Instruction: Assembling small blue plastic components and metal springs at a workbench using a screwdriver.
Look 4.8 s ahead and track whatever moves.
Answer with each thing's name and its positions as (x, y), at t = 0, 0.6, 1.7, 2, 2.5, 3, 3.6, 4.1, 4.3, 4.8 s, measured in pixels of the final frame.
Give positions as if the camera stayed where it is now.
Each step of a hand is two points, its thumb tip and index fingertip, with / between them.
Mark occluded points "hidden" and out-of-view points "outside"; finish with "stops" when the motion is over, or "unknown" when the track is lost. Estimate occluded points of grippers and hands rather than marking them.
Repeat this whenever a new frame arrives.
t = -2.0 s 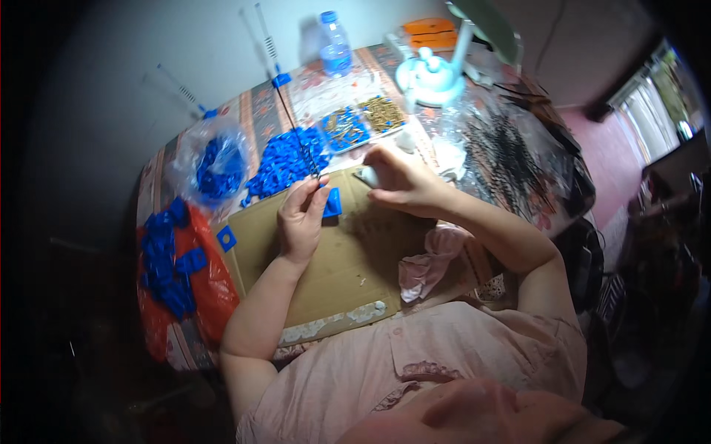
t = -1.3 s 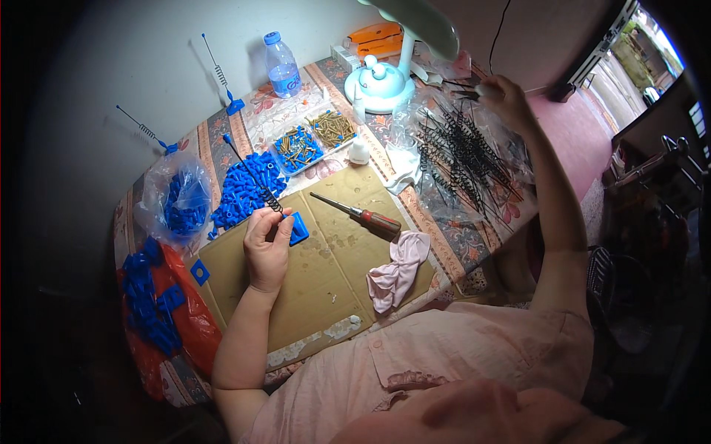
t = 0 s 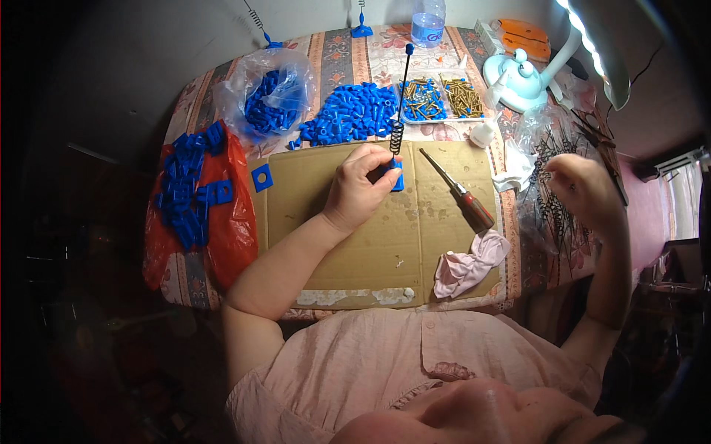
spring antenna with blue base: (397, 140) (405, 135) (402, 141) (382, 132) (388, 139) (391, 137) (397, 135) stops
left hand: (396, 172)/(395, 164) (400, 157)/(396, 158) (393, 160)/(395, 152) (386, 153)/(382, 148) (390, 157)/(385, 154) (391, 154)/(386, 151) (395, 157)/(391, 146) (394, 156)/(391, 151) (393, 157)/(391, 151) (391, 164)/(388, 153)
right hand: (558, 182)/(557, 172) (436, 191)/(436, 178) (491, 269)/(488, 250) (465, 236)/(464, 224) (407, 176)/(404, 156) (407, 174)/(415, 159) (397, 155)/(412, 148) (396, 148)/(403, 139) stops

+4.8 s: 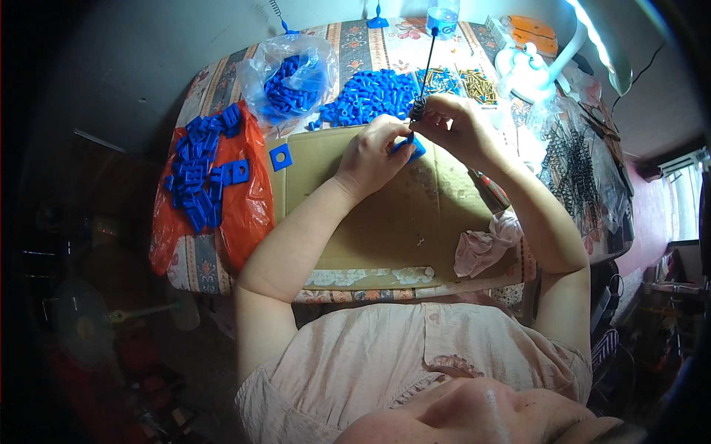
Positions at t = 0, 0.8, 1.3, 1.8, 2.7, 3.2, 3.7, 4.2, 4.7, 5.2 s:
spring antenna with blue base: (417, 112) (433, 122) (411, 95) (422, 100) (450, 107) (441, 95) (439, 96) (399, 70) (346, 117) (352, 121)
pale pink cloth: (485, 245) (485, 245) (485, 245) (485, 239) (460, 171) (483, 147) (485, 149) (463, 185) (453, 190) (439, 188)
left hand: (410, 146)/(407, 136) (424, 154)/(436, 153) (407, 137)/(423, 133) (407, 134)/(428, 138) (424, 147)/(443, 145) (417, 139)/(427, 136) (410, 129)/(423, 126) (381, 108)/(394, 106) (336, 144)/(332, 122) (427, 185)/(433, 166)
right hand: (415, 127)/(423, 121) (456, 97)/(433, 101) (476, 219)/(483, 213) (491, 243)/(486, 230) (472, 136)/(457, 132) (503, 120)/(491, 115) (522, 126)/(506, 120) (483, 178)/(479, 170) (466, 179)/(461, 166) (456, 181)/(450, 166)

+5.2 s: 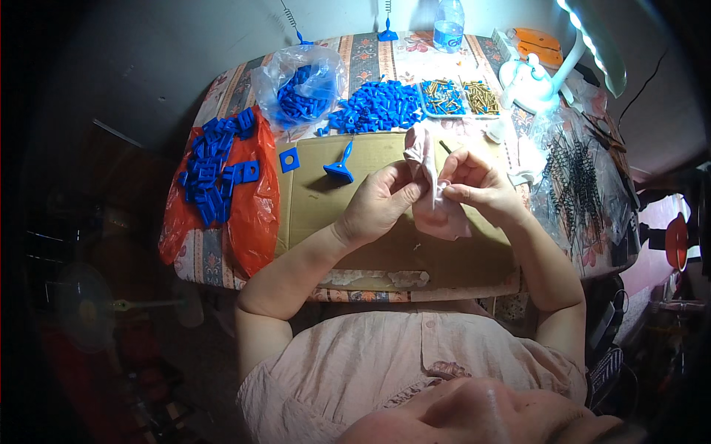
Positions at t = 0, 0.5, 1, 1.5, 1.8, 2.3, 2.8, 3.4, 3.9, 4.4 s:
spring antenna with blue base: (357, 125) (357, 125) (357, 125) (357, 125) (357, 125) (357, 125) (352, 136) (348, 147) (362, 138) (385, 158)
pale pink cloth: (433, 191) (444, 208) (432, 180) (417, 215) (425, 219) (413, 219) (431, 208) (442, 207) (445, 204) (431, 198)
left hand: (423, 188)/(430, 170) (426, 217)/(423, 216) (382, 167)/(376, 175) (413, 223)/(423, 200) (412, 211)/(414, 199) (389, 204)/(385, 191) (377, 166)/(377, 154) (352, 150)/(346, 150) (357, 152)/(360, 147) (385, 195)/(387, 184)
right hand: (451, 185)/(446, 171) (473, 195)/(469, 205) (502, 163)/(503, 174) (431, 226)/(420, 197) (428, 246)/(437, 240) (438, 240)/(446, 238) (454, 187)/(449, 184) (453, 172)/(446, 172) (452, 170)/(445, 164) (440, 202)/(418, 166)

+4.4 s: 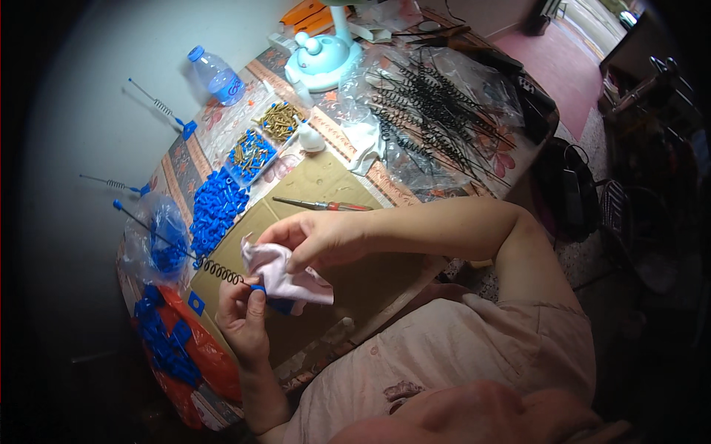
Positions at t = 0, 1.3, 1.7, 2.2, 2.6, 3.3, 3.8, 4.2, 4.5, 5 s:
spring antenna with blue base: (228, 274) (293, 235) (298, 216) (294, 211) (291, 208) (301, 212) (309, 199) (320, 205) (314, 209) (290, 207)
pale pink cloth: (283, 275) (291, 271) (307, 264) (304, 269) (304, 262) (309, 267) (311, 246) (321, 247) (319, 254) (303, 266)
left hand: (258, 294)/(252, 284) (273, 289)/(262, 271) (289, 282)/(288, 260) (289, 280)/(296, 261) (292, 277)/(285, 255) (298, 276)/(306, 263) (297, 278)/(288, 251) (282, 270)/(299, 257) (289, 269)/(307, 258) (288, 275)/(302, 259)
right hand: (292, 271)/(257, 254) (294, 278)/(293, 268) (305, 260)/(302, 254) (303, 259)/(293, 258) (301, 248)/(292, 245) (316, 259)/(306, 257) (315, 243)/(300, 232) (327, 241)/(305, 226) (321, 251)/(300, 238) (297, 255)/(287, 247)

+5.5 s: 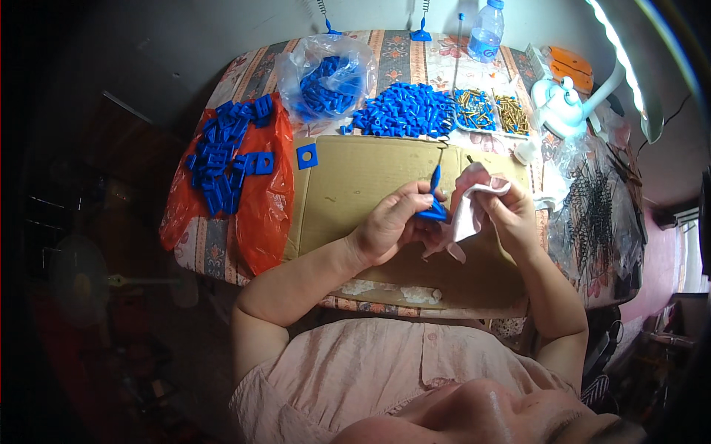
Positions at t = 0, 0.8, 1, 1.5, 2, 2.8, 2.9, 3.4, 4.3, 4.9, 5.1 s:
spring antenna with blue base: (444, 139) (481, 172) (481, 174) (478, 182) (481, 178) (483, 176) (483, 173) (414, 167) (405, 147) (438, 166) (437, 168)
pale pink cloth: (464, 209) (455, 218) (458, 223) (461, 229) (465, 225) (456, 226) (454, 226) (468, 198) (442, 187) (449, 182) (455, 176)
left hand: (426, 198)/(443, 200) (442, 216)/(456, 212) (442, 218)/(458, 217) (450, 227)/(460, 218) (443, 221)/(450, 218) (442, 219)/(456, 220) (441, 217)/(453, 219) (440, 217)/(434, 219) (430, 195)/(427, 190) (430, 211)/(437, 202) (435, 216)/(441, 203)
right hand: (483, 193)/(476, 188) (457, 211)/(448, 206) (462, 215)/(452, 211) (462, 225)/(455, 218) (467, 219)/(460, 215) (461, 215)/(450, 211) (464, 214)/(456, 213) (485, 178)/(474, 172) (447, 226)/(451, 215) (461, 202)/(441, 198) (459, 212)/(439, 203)

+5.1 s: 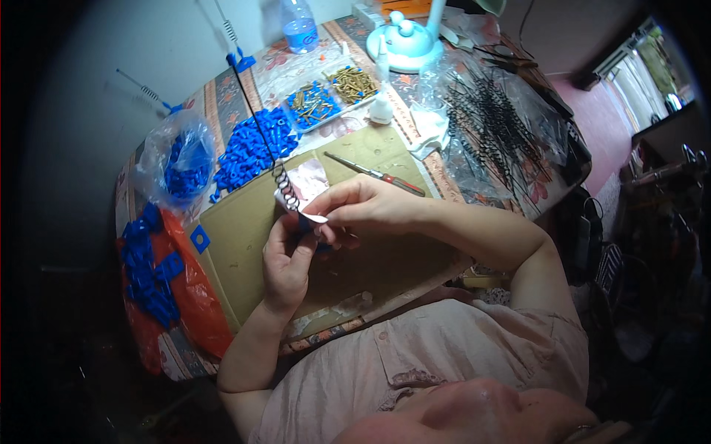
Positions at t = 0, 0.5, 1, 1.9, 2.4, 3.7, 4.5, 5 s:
spring antenna with blue base: (287, 192) (300, 204) (302, 209) (302, 209) (314, 185) (328, 168) (341, 168) (341, 171)
pale pink cloth: (306, 189) (306, 197) (310, 193) (314, 192) (310, 207) (324, 215) (325, 220) (334, 231)
left hand: (313, 234)/(313, 217) (322, 244)/(320, 223) (323, 245)/(319, 221) (325, 243)/(316, 215) (322, 238)/(327, 220) (318, 233)/(327, 216) (332, 240)/(338, 231) (331, 237)/(338, 221)
right hand: (327, 219)/(307, 221) (319, 241)/(314, 228) (320, 244)/(323, 228) (320, 242)/(310, 222) (326, 227)/(313, 221) (323, 221)/(319, 222) (335, 228)/(329, 224) (332, 227)/(322, 222)

